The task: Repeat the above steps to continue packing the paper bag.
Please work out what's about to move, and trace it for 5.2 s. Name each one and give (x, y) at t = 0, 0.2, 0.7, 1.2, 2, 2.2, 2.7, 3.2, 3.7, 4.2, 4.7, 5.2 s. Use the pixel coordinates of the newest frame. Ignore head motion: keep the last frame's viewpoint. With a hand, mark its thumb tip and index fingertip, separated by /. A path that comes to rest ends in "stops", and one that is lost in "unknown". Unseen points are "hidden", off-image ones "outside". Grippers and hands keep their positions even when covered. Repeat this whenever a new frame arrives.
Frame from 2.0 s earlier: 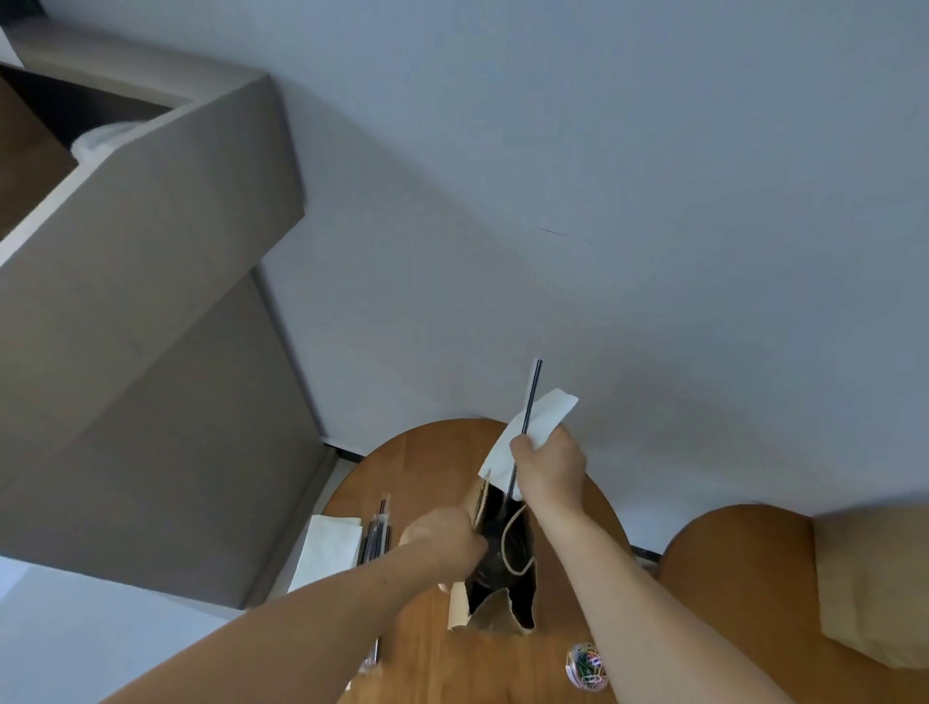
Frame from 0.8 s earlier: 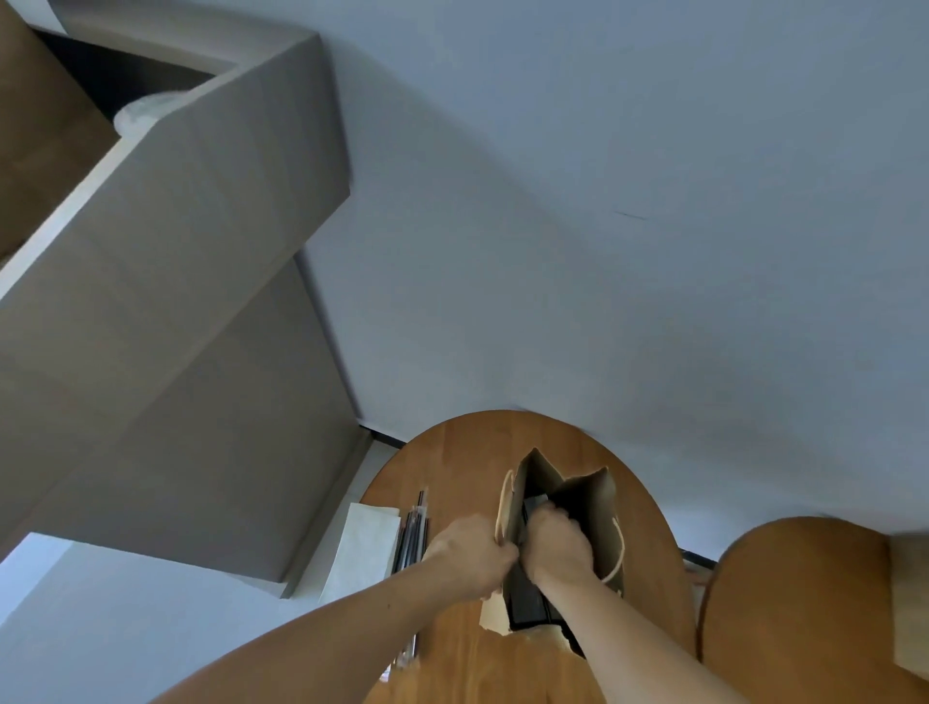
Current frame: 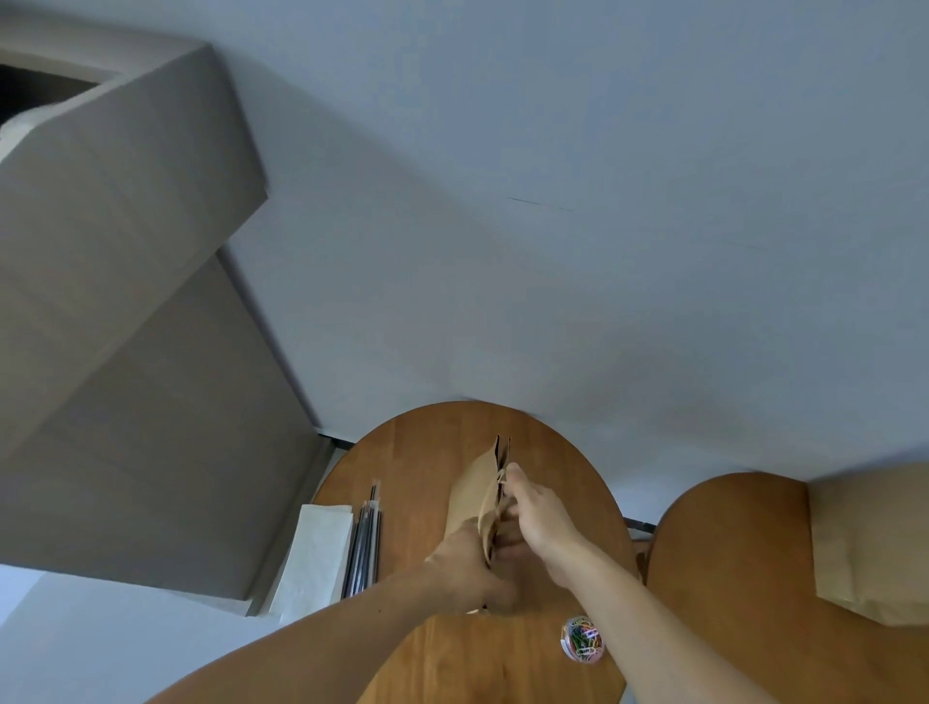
brown paper bag: (485, 511) (482, 517) (495, 529) (502, 518) (509, 517) (509, 516) (509, 516) (511, 519) (510, 519) (509, 519) (493, 524) (497, 523)
green paper clip: hidden hidden hidden hidden hidden hidden hidden hidden hidden (556, 584) (495, 487) (499, 482)
left hand: (516, 595)/(514, 543) (494, 551)/(494, 549) (466, 499)/(466, 509) (481, 479)/(478, 485) (483, 485)/(472, 501) (483, 485)/(477, 494) (483, 485)/(484, 488) (481, 487)/(482, 492) (481, 485)/(485, 487) stops
right hand: (511, 465)/(487, 501) (519, 473)/(492, 489) (527, 486)/(530, 483) (567, 457)/(564, 451) (587, 638)/(593, 653) (581, 640)/(589, 647) (575, 631)/(580, 638) (577, 631)/(585, 643) (591, 634)/(597, 640) (561, 586)/(548, 578) (502, 486)/(500, 490) (505, 477)/(502, 465)

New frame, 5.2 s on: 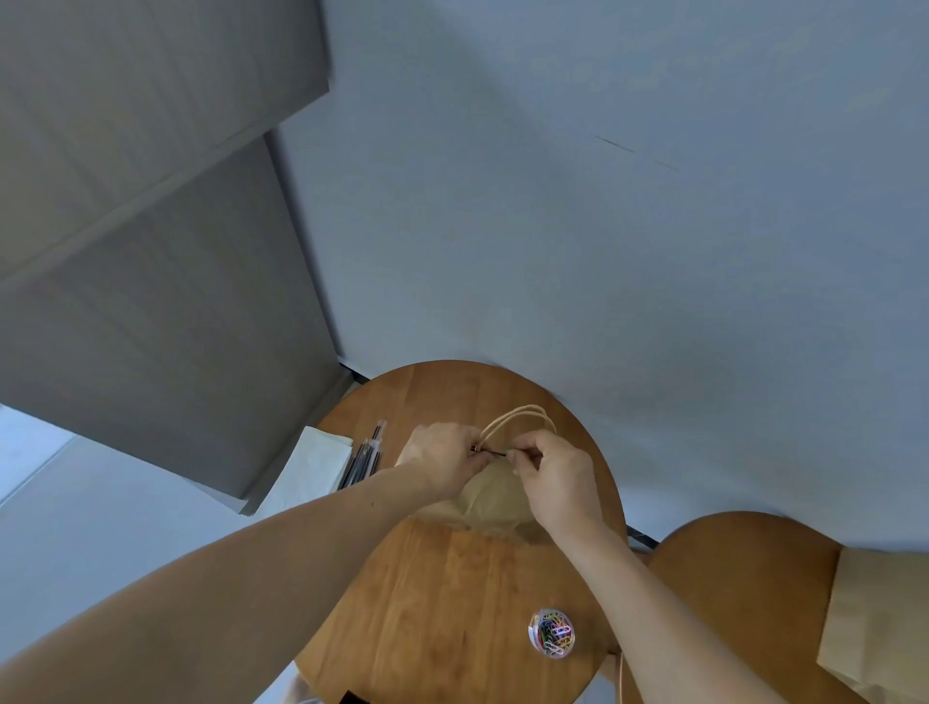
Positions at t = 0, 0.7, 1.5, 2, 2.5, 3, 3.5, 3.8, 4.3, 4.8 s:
brown paper bag: (493, 496) (491, 496) (493, 494) (493, 497) (494, 500) (498, 492) (486, 482) (437, 423) outside hidden
green paper clip: (507, 454) (498, 449) (496, 445) (500, 452) (503, 459) (506, 466) (490, 424) (431, 336) hidden hidden
left hand: (491, 447)/(486, 454) (490, 444)/(489, 451) (490, 438)/(489, 450) (487, 442)/(490, 455) (488, 451)/(493, 454) (426, 466)/(432, 442) (403, 440)/(405, 457) (290, 357)/(305, 372) unknown
right hand: (514, 451)/(514, 438) (506, 442)/(493, 435) (501, 440)/(494, 436) (498, 446)/(496, 446) (498, 455)/(500, 447) (560, 501)/(569, 458) (570, 449)/(565, 453) (559, 383)/(554, 396) unknown

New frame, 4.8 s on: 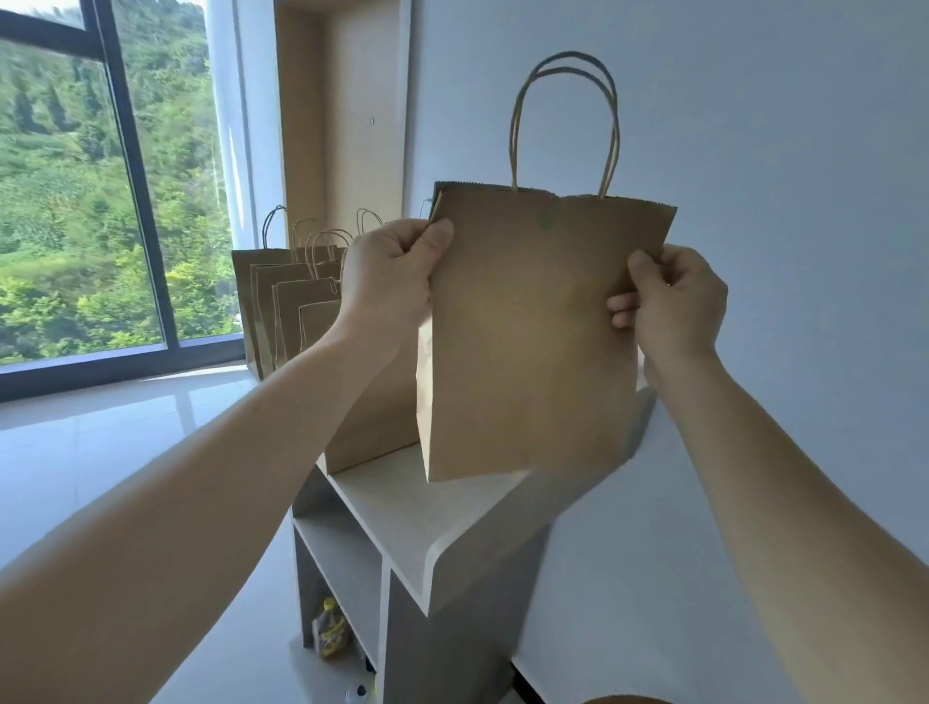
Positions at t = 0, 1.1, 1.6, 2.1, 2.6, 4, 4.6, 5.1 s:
brown paper bag: (534, 331) (509, 386) (512, 365) stops
green paper clip: (547, 213) (509, 313) stops
left hand: (447, 224)/(459, 250) (463, 332)/(455, 353) (472, 328)/(463, 289) (603, 394)/(597, 369) outside outside outside outside
right hand: (641, 256)/(636, 256) (550, 313)/(540, 315) (550, 320)/(564, 321) (650, 414)/(669, 404) outside unknown

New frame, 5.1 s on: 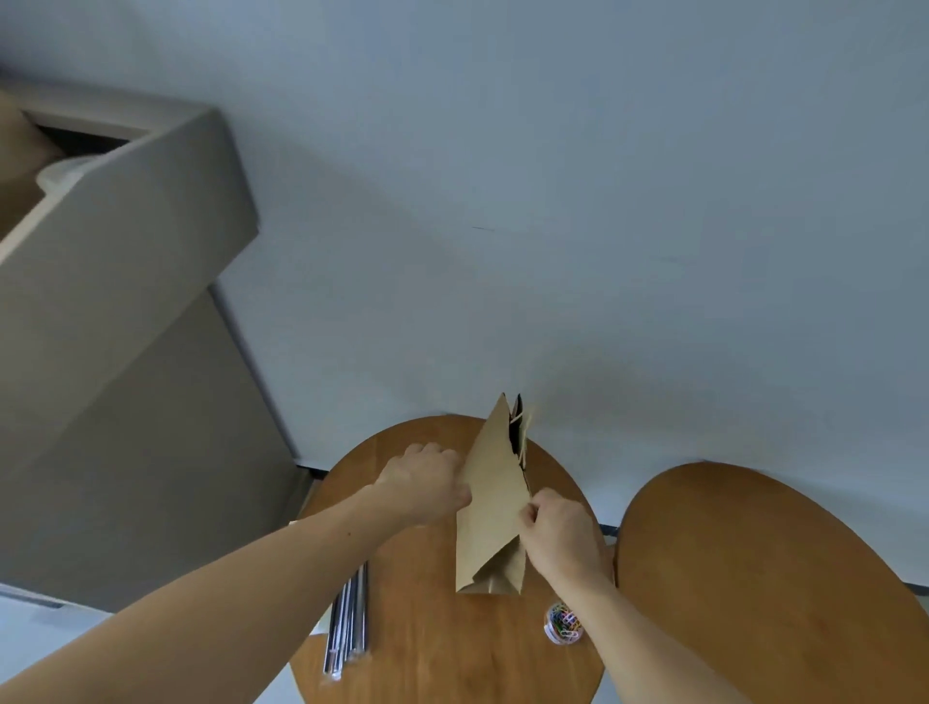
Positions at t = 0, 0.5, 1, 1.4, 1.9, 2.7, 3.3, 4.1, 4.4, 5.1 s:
brown paper bag: (493, 501) (481, 534) (497, 521) (483, 512) (456, 504) stops
clear plastic cup with lid: (65, 174) (65, 174) (65, 174) (65, 174) (65, 174) (65, 174) (62, 193) (87, 235) (72, 225) (270, 114)
left hand: (466, 485)/(452, 469) (478, 557)/(456, 502) (455, 507)/(448, 513) (432, 493)/(426, 504) (438, 521)/(423, 467) (237, 286)/(206, 230) outside outside outside (207, 230)/(214, 184)
right hand: (530, 507)/(534, 523) (483, 544)/(498, 522) (525, 506)/(529, 511) (525, 498)/(532, 508) (506, 538)/(511, 478) (367, 295)/(367, 265) outside/(46, 173) (25, 251)/(30, 177) outside/(9, 163) (220, 101)/(257, 4)

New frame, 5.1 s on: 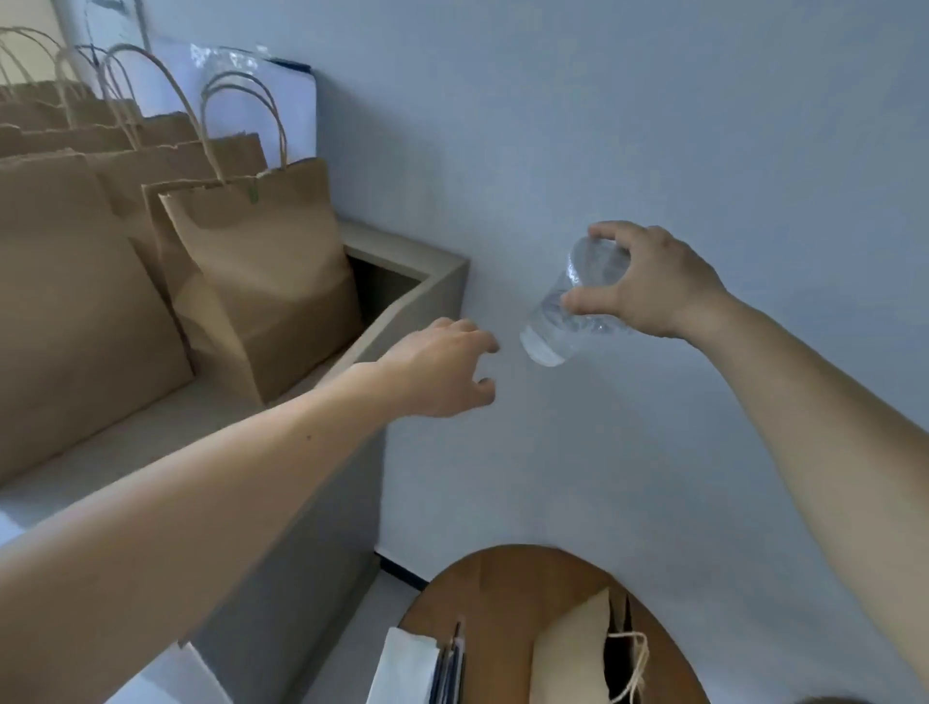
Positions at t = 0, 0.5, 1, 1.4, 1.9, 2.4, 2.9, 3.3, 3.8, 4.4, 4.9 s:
brown paper bag: (588, 653) (588, 653) outside outside outside outside outside outside stops
clear plastic cup with lid: (575, 302) (679, 558) (655, 591) (689, 650) outside outside outside stops
white paper napkin: (405, 668) (405, 668) (405, 668) (405, 668) (405, 668) (405, 668) (405, 668) (405, 668) (405, 668) (404, 693) (405, 690)
left hand: (496, 376)/(498, 336) (605, 702)/(592, 621) (588, 688)/outside (567, 672)/(572, 700) (572, 685)/outside (569, 674)/outside (573, 684)/(560, 697) (522, 607)/(516, 625) (420, 627)/(419, 618) (380, 661)/(381, 654) (382, 661)/(378, 651)
right hand: (560, 297)/(588, 228) (666, 553)/(681, 487) (648, 585)/(665, 531) (675, 664)/(668, 576) outside/(591, 662) outside/(559, 677) (610, 669)/(611, 661) (627, 566)/(607, 558) (456, 661)/(472, 681) (415, 702)/outside (418, 695)/outside

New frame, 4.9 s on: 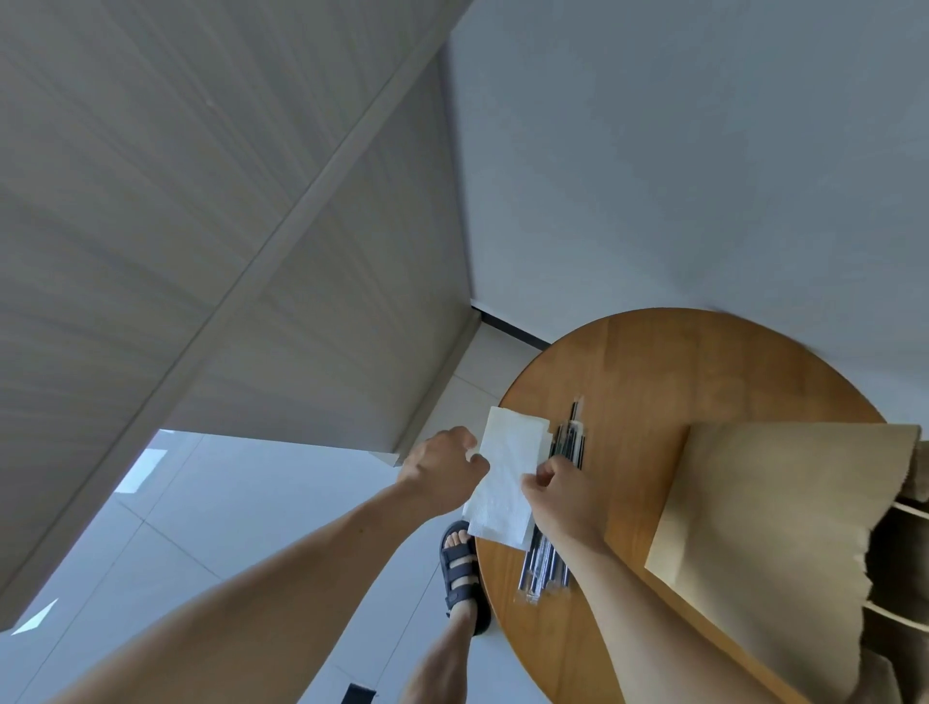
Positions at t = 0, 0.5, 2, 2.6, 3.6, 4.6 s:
brown paper bag: (791, 549) (791, 549) (791, 549) (791, 549) (802, 587) (829, 558)
white paper napkin: (508, 476) (540, 466) (766, 403) outside outside (757, 541)
wrapped black straw: hidden hidden (726, 423) outside (909, 467) (769, 536)
left hand: (476, 452)/(472, 436) (521, 444)/(515, 444) (744, 387)/(744, 387) outside (791, 521)/(779, 550) (743, 511)/(729, 546)
right hand: (525, 474)/(533, 484) (568, 444)/(560, 454) (693, 444)/(708, 441) outside (924, 497)/(926, 484) (769, 525)/(783, 532)

